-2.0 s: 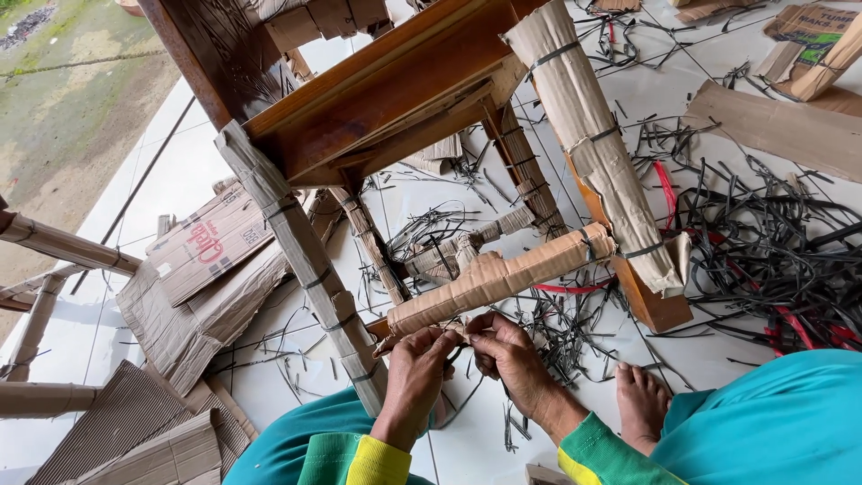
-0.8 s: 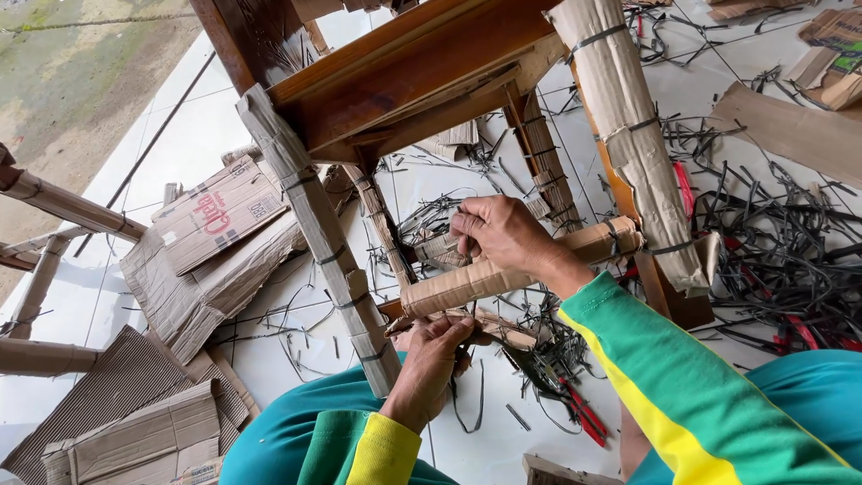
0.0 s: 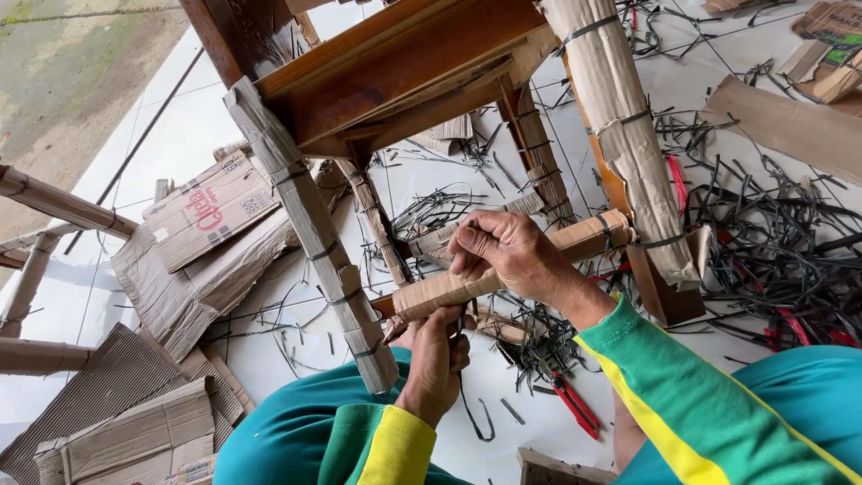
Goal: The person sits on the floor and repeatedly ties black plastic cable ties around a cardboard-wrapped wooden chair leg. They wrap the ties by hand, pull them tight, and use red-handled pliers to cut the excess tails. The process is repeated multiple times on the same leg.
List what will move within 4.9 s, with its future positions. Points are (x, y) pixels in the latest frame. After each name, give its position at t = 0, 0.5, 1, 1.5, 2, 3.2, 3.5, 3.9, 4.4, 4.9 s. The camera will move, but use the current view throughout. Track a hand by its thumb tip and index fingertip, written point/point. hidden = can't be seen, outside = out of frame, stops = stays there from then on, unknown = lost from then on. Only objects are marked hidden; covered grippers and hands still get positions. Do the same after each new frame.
black plastic tie strip: (465, 313) (467, 307) (464, 302) (458, 307) (462, 306) (467, 297) (460, 287) (468, 304) stops
left hand: (454, 311)/(456, 301) (458, 319)/(462, 340) (468, 305)/(474, 336) (463, 306)/(465, 321) (459, 316)/(463, 311) (427, 281)/(435, 264) (442, 269)/(435, 282) (472, 326)/(462, 348) (470, 347)/(476, 331) (459, 319)/(470, 311)
right hand: (457, 230)/(452, 255) (492, 253)/(474, 265) (481, 325)/(460, 329) (481, 327)/(464, 307) (475, 320)/(473, 311) (490, 309)/(489, 325) (482, 309)/(463, 311) (482, 314)/(480, 328) (484, 312)/(480, 322) (477, 309)/(477, 317)

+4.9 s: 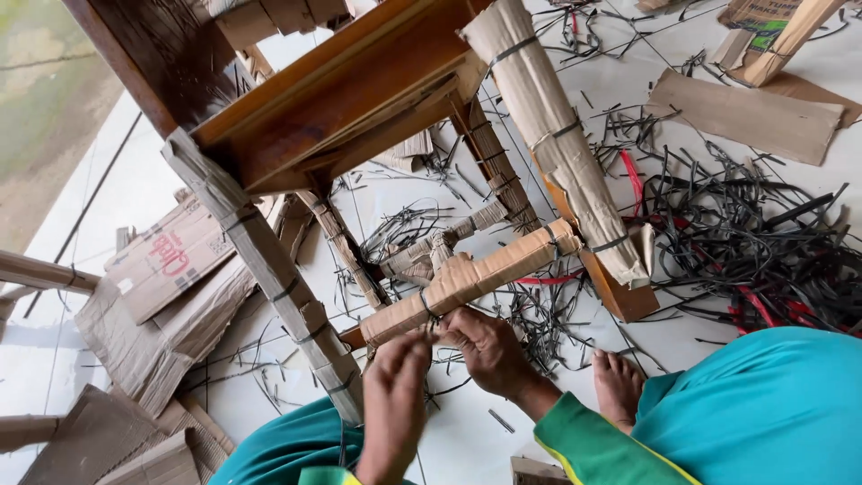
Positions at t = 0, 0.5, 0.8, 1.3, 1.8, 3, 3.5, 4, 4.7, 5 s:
left hand: (425, 343)/(437, 332) (451, 348)/(451, 326) (453, 342)/(450, 343) (446, 336)/(451, 351) (443, 330)/(453, 356) (449, 328)/(447, 349) (451, 322)/(452, 346) (449, 329)/(455, 335) (436, 333)/(437, 345) (433, 321)/(441, 327)
right hand: (445, 329)/(446, 337) (461, 333)/(466, 342) (462, 320)/(457, 326) (451, 317)/(446, 334) (459, 324)/(447, 326) (449, 325)/(443, 324) (450, 317)/(444, 326) (476, 314)/(466, 321) (463, 313)/(463, 326) (443, 295)/(435, 312)

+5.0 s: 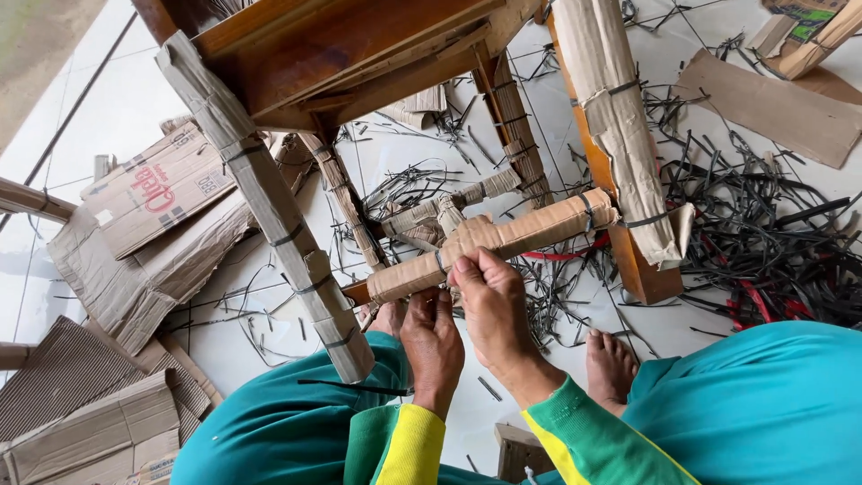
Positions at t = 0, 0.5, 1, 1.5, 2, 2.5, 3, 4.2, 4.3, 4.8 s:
black plastic tie strip: (446, 280) (449, 287) (448, 301) (460, 301) (464, 311) (463, 344) (461, 345) (470, 333) (473, 332) (454, 318)
red-handled cutter: (552, 370) (552, 370) (552, 370) (552, 370) (536, 361) (574, 343) (567, 343) (571, 318) (571, 317) (550, 321)
left hand: (441, 286)/(449, 292) (437, 292)/(444, 299) (439, 290)/(438, 285) (452, 287)/(455, 286) (429, 269)/(472, 267) (453, 287)/(468, 299) (448, 288)/(466, 300) (466, 285)/(463, 281) (467, 283)/(465, 276) (439, 288)/(462, 295)
right hand: (457, 259)/(448, 276) (464, 273)/(453, 292) (466, 322)/(465, 340) (572, 350)/(578, 345) (549, 377)/(546, 369) (592, 354)/(592, 366) (590, 338)/(590, 367) (596, 321)/(576, 327) (595, 322)/(576, 327) (573, 321)/(559, 327)

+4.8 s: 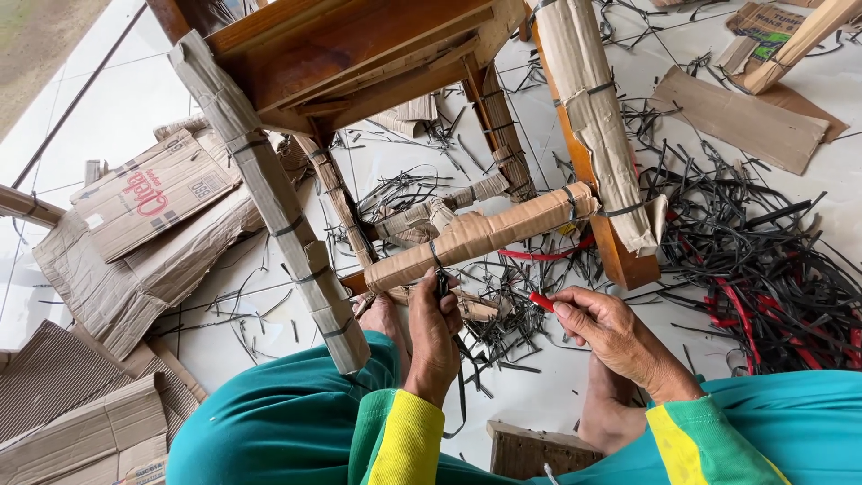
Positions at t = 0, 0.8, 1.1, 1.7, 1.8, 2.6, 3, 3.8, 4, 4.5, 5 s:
black plastic tie strip: (448, 303) (442, 286) (443, 284) (466, 310) (474, 306) (471, 314) (510, 312) (505, 330) (509, 322) (511, 323) (514, 312)
red-handled cutter: (539, 299) (510, 299) (502, 294) (515, 304) (524, 312) (547, 353) stops
left hand: (434, 275)/(455, 282) (436, 287)/(458, 300) (436, 286)/(457, 301) (469, 307)/(479, 323) (477, 308)/(487, 330) (442, 291)/(454, 287) (489, 319)/(489, 329) (502, 328)/(500, 335) (505, 312)/(504, 322) (498, 292)/(500, 299) (512, 301)/(513, 305)
right hand: (559, 304)/(547, 311) (528, 304)/(524, 304) (518, 296)/(517, 294) (525, 315)/(538, 314) (533, 325)/(545, 321) (516, 303)/(499, 310) (509, 298)/(504, 300) (524, 291)/(522, 299) (516, 348)/(533, 364) (532, 377)/(538, 384) (536, 292)/(526, 314)

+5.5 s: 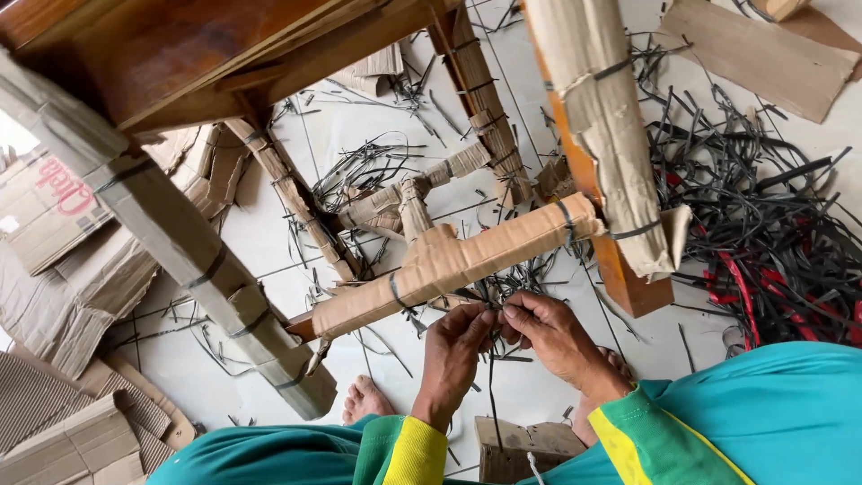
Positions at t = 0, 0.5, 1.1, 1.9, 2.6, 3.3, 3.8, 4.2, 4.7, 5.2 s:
black plastic tie strip: (493, 327) (498, 310) (508, 311) (509, 311) (513, 313) (513, 317) (507, 309) (508, 309) (510, 309) (504, 302)
left hand: (492, 313)/(496, 318) (482, 316)/(478, 323) (506, 320)/(502, 316) (508, 321)/(504, 316) (515, 327)/(515, 310) (507, 317)/(509, 317) (498, 317)/(500, 316) (509, 319)/(510, 326) (506, 315)/(512, 318) (494, 310)/(488, 289)
right hand: (505, 312)/(503, 325) (531, 279)/(517, 306) (526, 306)/(527, 306) (523, 315)/(519, 310) (523, 313)/(521, 311) (538, 301)/(542, 299) (515, 313)/(516, 292) (524, 313)/(514, 303) (539, 296)/(513, 284) (508, 322)/(489, 320)

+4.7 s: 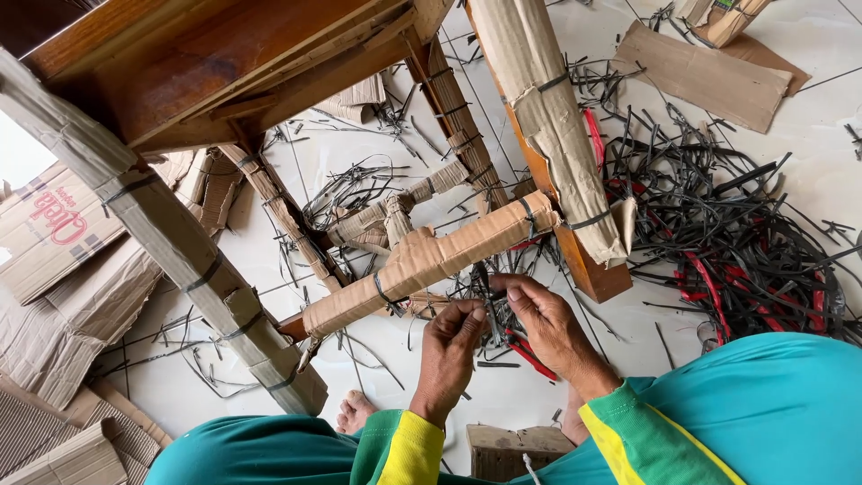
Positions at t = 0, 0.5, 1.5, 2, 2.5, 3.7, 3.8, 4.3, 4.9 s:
black plastic tie strip: (488, 304) (481, 299) (481, 316) (482, 322) (480, 321) (474, 330) (477, 325) (478, 320) (451, 339)
red-handled cutter: (527, 353) (527, 353) (527, 353) (527, 353) (527, 353) hidden hidden hidden (512, 337)
left hand: (484, 311)/(490, 314) (471, 304)/(467, 288) (469, 309)/(477, 315) (455, 300)/(469, 312) (466, 306)/(479, 314) (460, 305)/(463, 308) (461, 304)/(460, 311) (454, 304)/(460, 303) (447, 314)/(446, 297)
right hand: (512, 289)/(489, 282) (486, 316)/(469, 317) (499, 315)/(478, 308) (496, 327)/(486, 331) (487, 332)/(474, 329) (478, 338)/(480, 353) (485, 333)/(487, 348) (492, 313)/(484, 321) (528, 348)/(524, 345)

